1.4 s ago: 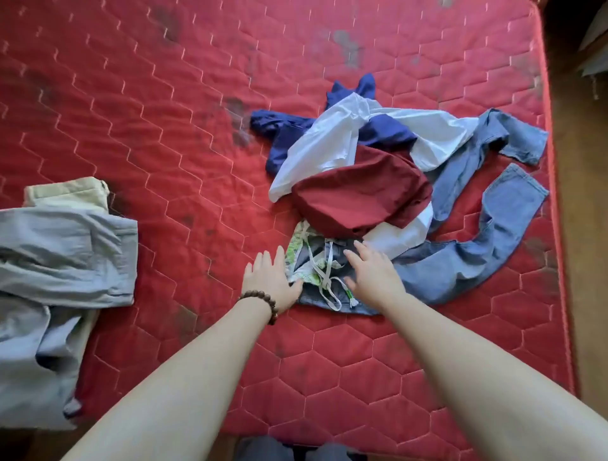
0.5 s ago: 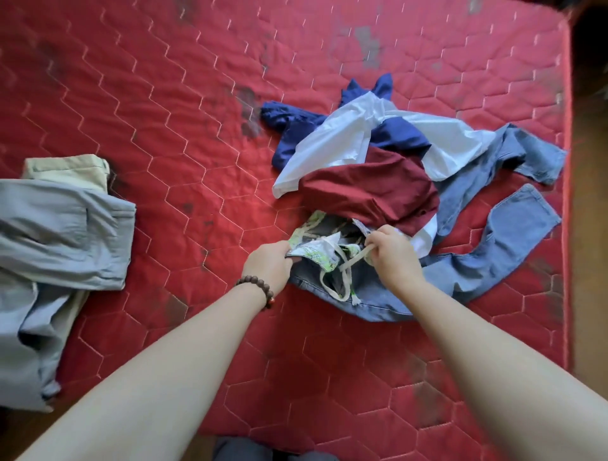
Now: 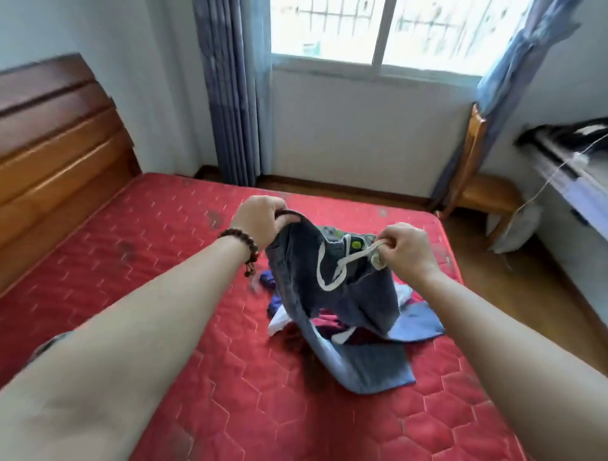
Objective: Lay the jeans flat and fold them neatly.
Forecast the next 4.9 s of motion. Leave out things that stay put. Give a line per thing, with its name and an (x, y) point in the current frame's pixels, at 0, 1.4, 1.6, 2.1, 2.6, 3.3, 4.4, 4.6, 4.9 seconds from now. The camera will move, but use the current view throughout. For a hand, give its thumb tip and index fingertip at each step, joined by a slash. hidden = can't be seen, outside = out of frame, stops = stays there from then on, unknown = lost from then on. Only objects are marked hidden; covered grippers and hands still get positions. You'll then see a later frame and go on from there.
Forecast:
blue drawstring jeans: (337, 304) (285, 237) (280, 242) (266, 252) (297, 241) (319, 260) (307, 245) (311, 227) (298, 210)
left hand: (297, 214)/(284, 220) (274, 28)/(255, 29) outside outside/(138, 10) (123, 46)/(87, 63) (159, 107)/(143, 108) (342, 54)/(329, 42) (286, 8)/outside outside
right hand: (385, 245)/(377, 245) (320, 148)/(330, 153) (350, 173)/(354, 185) (382, 185)/(402, 194) (452, 125)/(478, 113) (472, 134)/(487, 124) outside/(307, 20) outside (392, 16)/(379, 21)

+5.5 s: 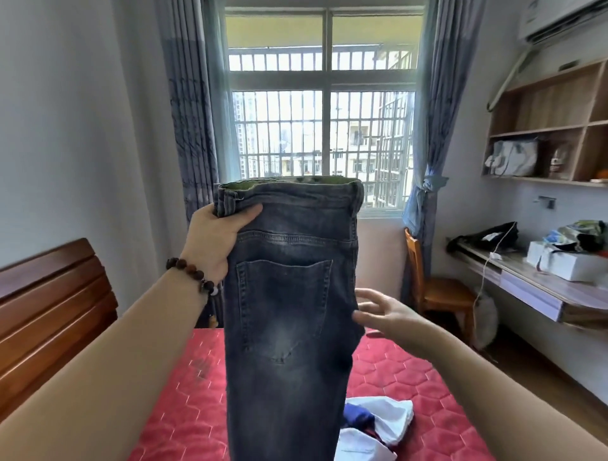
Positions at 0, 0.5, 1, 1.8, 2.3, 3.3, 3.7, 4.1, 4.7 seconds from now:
blue drawstring jeans: (288, 333) (262, 348) (213, 450) outside outside outside outside outside outside
left hand: (261, 207)/(259, 202) (209, 197)/(211, 193) outside outside outside (177, 430)/(164, 431) outside outside outside
right hand: (346, 315)/(343, 296) (342, 340)/(337, 341) outside outside outside (207, 431)/(221, 424) outside outside outside

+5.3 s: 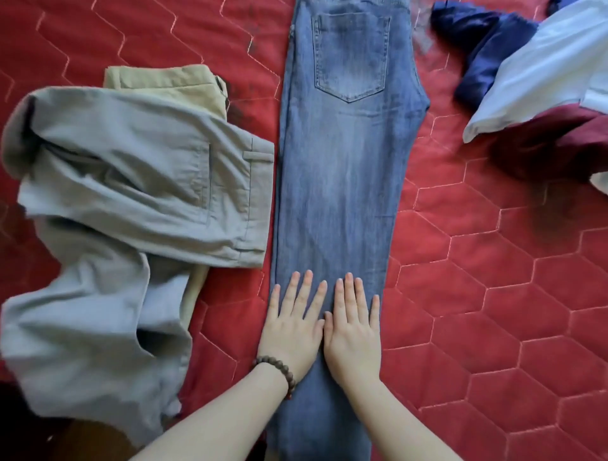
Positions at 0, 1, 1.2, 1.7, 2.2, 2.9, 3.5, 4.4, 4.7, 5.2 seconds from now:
blue drawstring jeans: (337, 209) (334, 201) (333, 202) (332, 207) (328, 197) (336, 207) (329, 203) (338, 201) stops
left hand: (320, 316)/(317, 283) (290, 410)/(282, 409) (285, 420)/(277, 421) (268, 443)/outside (277, 390)/(274, 382) (294, 190)/(282, 179) (290, 126)/(278, 127) (310, 73)/(310, 57) (327, 102)/(316, 73) (324, 107)/(315, 75)
right hand: (331, 312)/(343, 283) (357, 426)/(363, 423) (359, 434)/(362, 440) (339, 459)/(337, 456) (346, 415)/(351, 405) (375, 232)/(377, 232) (390, 160)/(392, 171) (370, 106)/(367, 85) (360, 90)/(365, 64) (318, 30)/(315, 7)

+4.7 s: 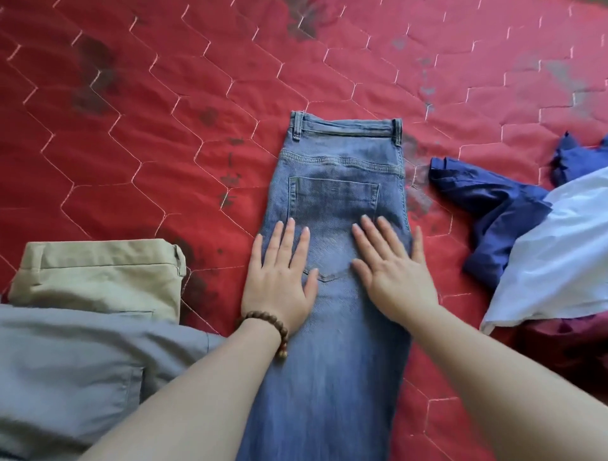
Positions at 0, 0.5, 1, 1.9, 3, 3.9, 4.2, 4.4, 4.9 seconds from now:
blue drawstring jeans: (333, 304) (333, 304) (333, 304) (333, 304) outside outside outside (328, 390) (331, 399)
left hand: (312, 271)/(300, 232) (309, 273)/(299, 232) (310, 272)/(299, 231) outside outside outside outside outside outside
right hand: (352, 259)/(358, 225) (304, 184)/(302, 157) (324, 277)/(320, 243) outside outside outside outside outside outside

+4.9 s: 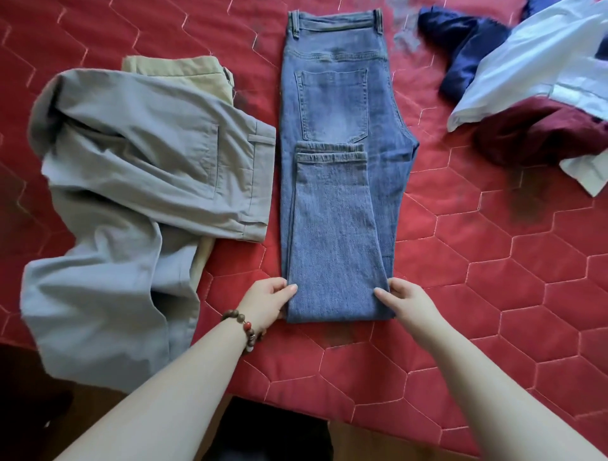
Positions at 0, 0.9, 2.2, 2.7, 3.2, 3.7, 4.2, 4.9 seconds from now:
blue drawstring jeans: (340, 176) (347, 196) (344, 202) stops
left hand: (295, 288)/(294, 300) (316, 326)/(304, 338) (340, 243)/(325, 211) (316, 212)/(313, 183) (317, 216)/(314, 183) (321, 219)/(315, 184) (319, 219)/(322, 188) (296, 257)/(324, 232)
right hand: (374, 290)/(374, 297) (388, 322)/(386, 314) (326, 290)/(327, 257) (330, 222)/(331, 194) (300, 291)/(325, 256) (328, 269)/(340, 240) (409, 249)/(391, 217) (399, 249)/(353, 237)

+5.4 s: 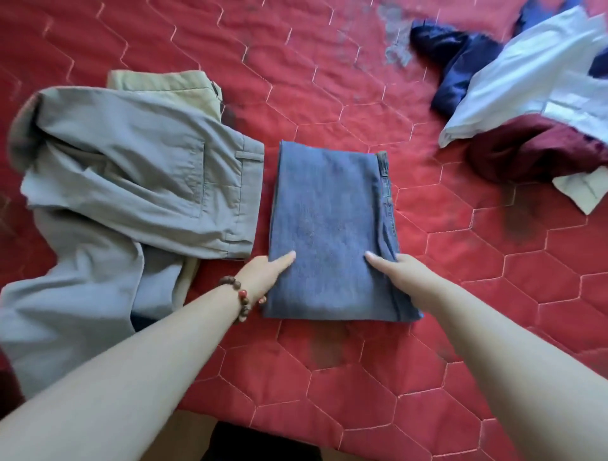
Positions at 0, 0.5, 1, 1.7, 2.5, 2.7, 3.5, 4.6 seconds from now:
blue drawstring jeans: (334, 233) (334, 238) (333, 246) (337, 250) (338, 246) (338, 246) (338, 246) (352, 285)
left hand: (300, 251)/(296, 267) (283, 276)/(279, 287) (282, 288)/(280, 304) (271, 202)/(277, 220) (320, 226)/(306, 190) (318, 223)/(305, 190) (336, 286)/(323, 243) (293, 279)/(310, 249)
right hand: (361, 254)/(365, 265) (384, 285)/(401, 301) (394, 281)/(401, 299) (368, 197)/(376, 204) (359, 170)/(365, 147) (341, 237)/(336, 202) (398, 291)/(402, 264) (404, 296)/(428, 308)

